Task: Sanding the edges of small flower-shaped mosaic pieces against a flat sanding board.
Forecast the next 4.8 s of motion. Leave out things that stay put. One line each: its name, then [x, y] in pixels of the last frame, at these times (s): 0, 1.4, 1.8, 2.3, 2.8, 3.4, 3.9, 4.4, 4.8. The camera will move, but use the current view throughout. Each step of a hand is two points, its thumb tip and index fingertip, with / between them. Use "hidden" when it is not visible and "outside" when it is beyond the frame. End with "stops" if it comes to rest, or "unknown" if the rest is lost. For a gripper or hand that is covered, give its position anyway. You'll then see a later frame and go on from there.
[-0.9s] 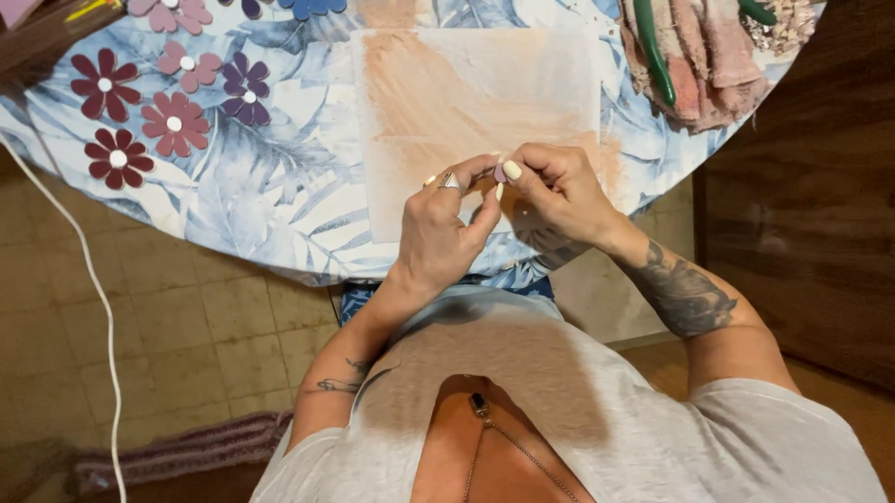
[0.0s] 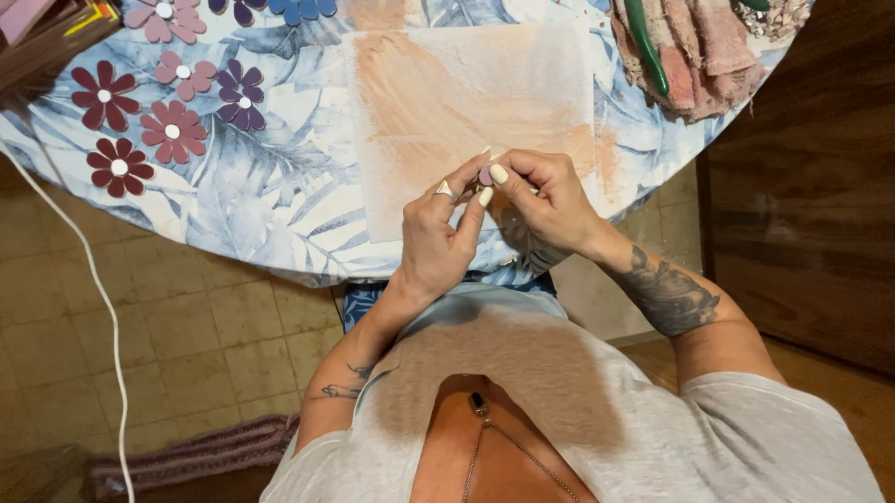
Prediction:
small round mauve mosaic piece: [487, 175] hidden [482, 173] [482, 167] hidden hidden [466, 170] stops
left hand: [480, 192]/[484, 152] [484, 235]/[473, 193] [488, 206]/[478, 160] [476, 182]/[481, 152] [477, 223]/[467, 183] [481, 232]/[468, 190] [468, 193]/[463, 154] [464, 181]/[474, 158] [455, 189]/[466, 162]
right hand: [484, 171]/[490, 198] [519, 175]/[525, 173] [482, 170]/[480, 187] [489, 154]/[482, 183] [532, 175]/[543, 178] [560, 186]/[568, 183] [474, 163]/[468, 190] [464, 168]/[471, 193] [502, 155]/[475, 185]

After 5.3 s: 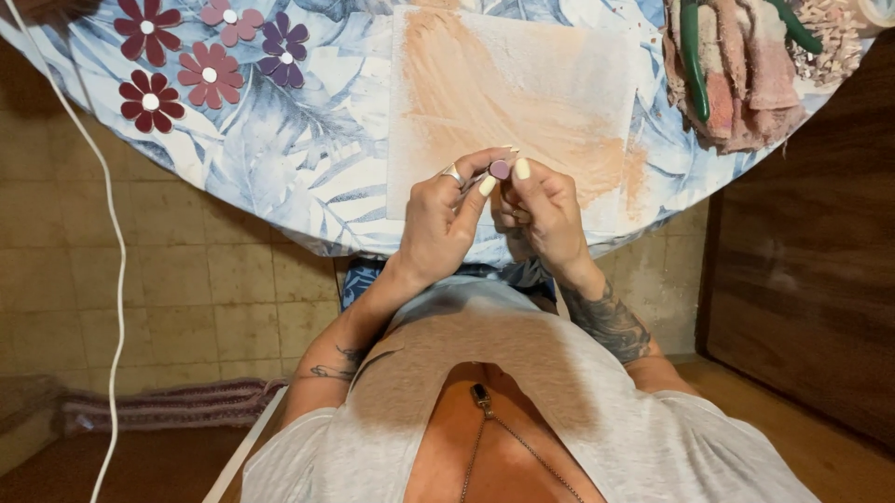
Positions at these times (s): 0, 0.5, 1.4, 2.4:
small round mauve mosaic piece: [499, 169] [496, 173] hidden [508, 153]
left hand: [485, 181]/[503, 156] [481, 183]/[501, 157] [491, 209]/[490, 170] [483, 157]/[510, 122]
right hand: [516, 164]/[499, 188] [501, 176]/[495, 202] [544, 184]/[547, 172] [513, 157]/[499, 181]

